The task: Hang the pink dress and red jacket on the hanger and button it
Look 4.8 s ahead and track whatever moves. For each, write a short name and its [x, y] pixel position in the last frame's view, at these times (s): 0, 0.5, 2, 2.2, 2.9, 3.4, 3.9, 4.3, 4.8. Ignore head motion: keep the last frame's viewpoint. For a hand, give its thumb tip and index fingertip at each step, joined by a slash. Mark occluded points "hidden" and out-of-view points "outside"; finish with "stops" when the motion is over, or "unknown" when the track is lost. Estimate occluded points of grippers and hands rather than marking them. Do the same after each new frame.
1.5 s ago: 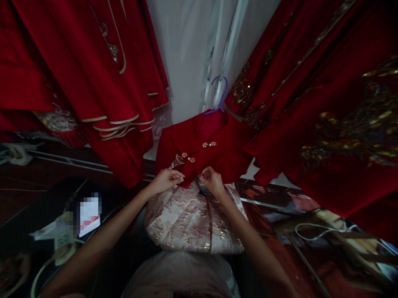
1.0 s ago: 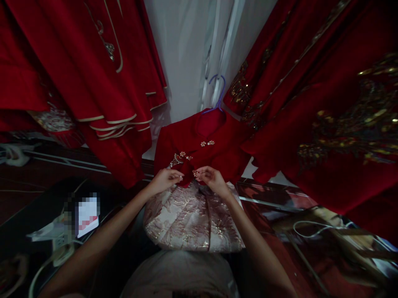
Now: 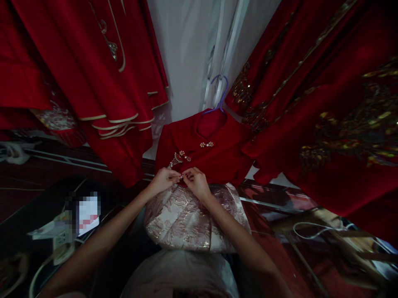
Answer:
left hand: [181, 179]/[183, 180] [185, 181]/[184, 177] [185, 180]/[185, 180] [185, 180]/[186, 180] [188, 181]/[189, 182] [190, 158]/[191, 159] [188, 157]/[188, 156] [187, 156]/[188, 154] [207, 149]/[210, 147]
right hand: [184, 176]/[182, 175] [194, 180]/[193, 175] [189, 184]/[191, 180] [189, 184]/[192, 180] [192, 183]/[193, 180] [201, 188]/[204, 186] [200, 187]/[203, 186] [200, 188]/[203, 187] [203, 192]/[204, 190]

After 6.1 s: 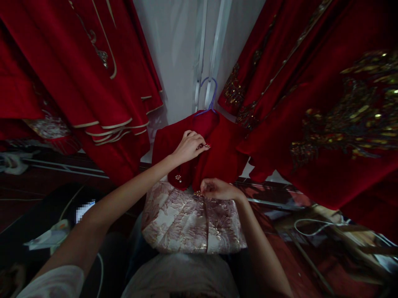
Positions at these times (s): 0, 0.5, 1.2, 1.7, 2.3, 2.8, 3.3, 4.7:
red jacket: [203, 158] [201, 157] [202, 159] [202, 132] [201, 130] [203, 130] [203, 132] [210, 155]
pink brocade dress: [193, 219] [193, 219] [193, 219] [193, 219] [193, 219] [193, 219] [193, 219] [197, 205]
left hand: [208, 149]/[206, 147] [205, 147]/[203, 147] [199, 151]/[198, 150] [175, 148]/[173, 152] [167, 134]/[167, 134] [167, 141]/[166, 140] [166, 140]/[166, 138] [160, 150]/[157, 150]
right hand: [203, 196]/[203, 194] [200, 195]/[200, 192] [205, 148]/[206, 138] [204, 146]/[221, 136] [225, 124]/[235, 125] [223, 129]/[243, 123] [228, 132]/[243, 127] [248, 157]/[247, 159]

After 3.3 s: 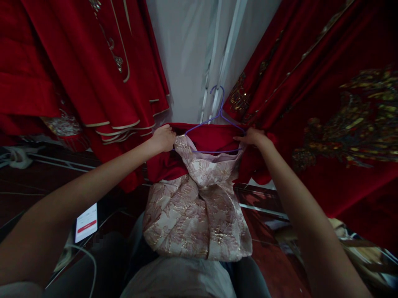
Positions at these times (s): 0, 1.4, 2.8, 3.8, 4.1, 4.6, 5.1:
red jacket: [208, 137] [215, 159] stops
left hand: [173, 142]/[172, 141] [165, 152]/[162, 152] [194, 164]/[195, 167] [195, 164]/[197, 166] [196, 163]/[197, 166] [199, 161]/[201, 162] [207, 161]/[208, 164]
right hand: [233, 138]/[248, 134] [251, 164]/[251, 166] [265, 167]/[259, 168] [279, 164]/[274, 164] [276, 157]/[272, 157] [268, 149]/[265, 149] [248, 135]/[245, 136]

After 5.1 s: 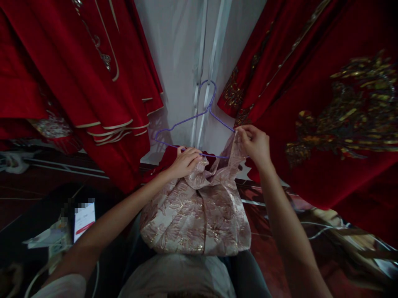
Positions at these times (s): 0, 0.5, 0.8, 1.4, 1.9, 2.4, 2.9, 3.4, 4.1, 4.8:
red jacket: [165, 161] [165, 161] [165, 161] [165, 161] [165, 161] [165, 161] [164, 168] [163, 153] [175, 149] [183, 134]
left hand: [200, 158]/[202, 161] [156, 135]/[157, 137] [151, 139]/[151, 141] [164, 127]/[165, 130] [164, 131]/[166, 131] [162, 126]/[168, 131] [170, 155]/[171, 156] [169, 124]/[166, 124] [188, 118]/[185, 122] [179, 132]/[183, 119]
right hand: [240, 129]/[237, 130] [239, 128]/[239, 130] [239, 128]/[239, 129] [239, 128]/[240, 131] [236, 129]/[236, 132] [236, 129]/[236, 132] [236, 129]/[237, 132] [236, 129]/[238, 134] [217, 140]/[220, 146] [211, 134]/[211, 127]

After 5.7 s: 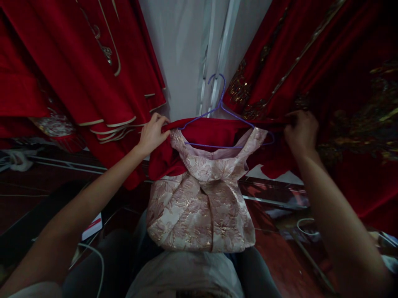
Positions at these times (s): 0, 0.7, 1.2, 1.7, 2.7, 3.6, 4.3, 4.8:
red jacket: [208, 134] [212, 133] [213, 135] [214, 138] [221, 140] [217, 147] [217, 151] [218, 141]
left hand: [169, 131]/[170, 124] [185, 118]/[184, 110] [180, 132]/[184, 117] [182, 138]/[181, 128] [183, 137]/[183, 131] [209, 150]/[210, 141] [209, 145]/[212, 140] [202, 142]/[204, 139]
right hand: [293, 125]/[287, 116] [310, 143]/[307, 150] [257, 176]/[269, 166] [237, 167]/[243, 173] [201, 156]/[204, 160] [214, 156]/[214, 144] [214, 151]/[217, 142] [226, 146]/[222, 148]

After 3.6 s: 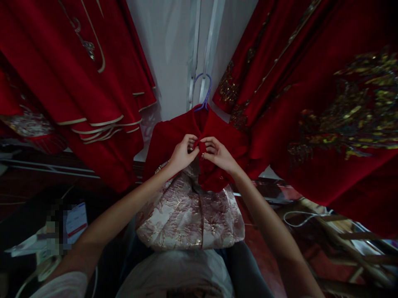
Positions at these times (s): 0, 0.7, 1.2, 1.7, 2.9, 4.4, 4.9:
left hand: [198, 148]/[199, 140] [197, 143]/[201, 139] [191, 141]/[193, 138] [196, 147]/[197, 146] [196, 153]/[199, 151] [198, 155]/[200, 151] [199, 155]/[201, 151]
right hand: [202, 155]/[202, 143] [202, 149]/[205, 141] [214, 144]/[210, 146] [203, 158]/[208, 157] [199, 150]/[202, 148] stops

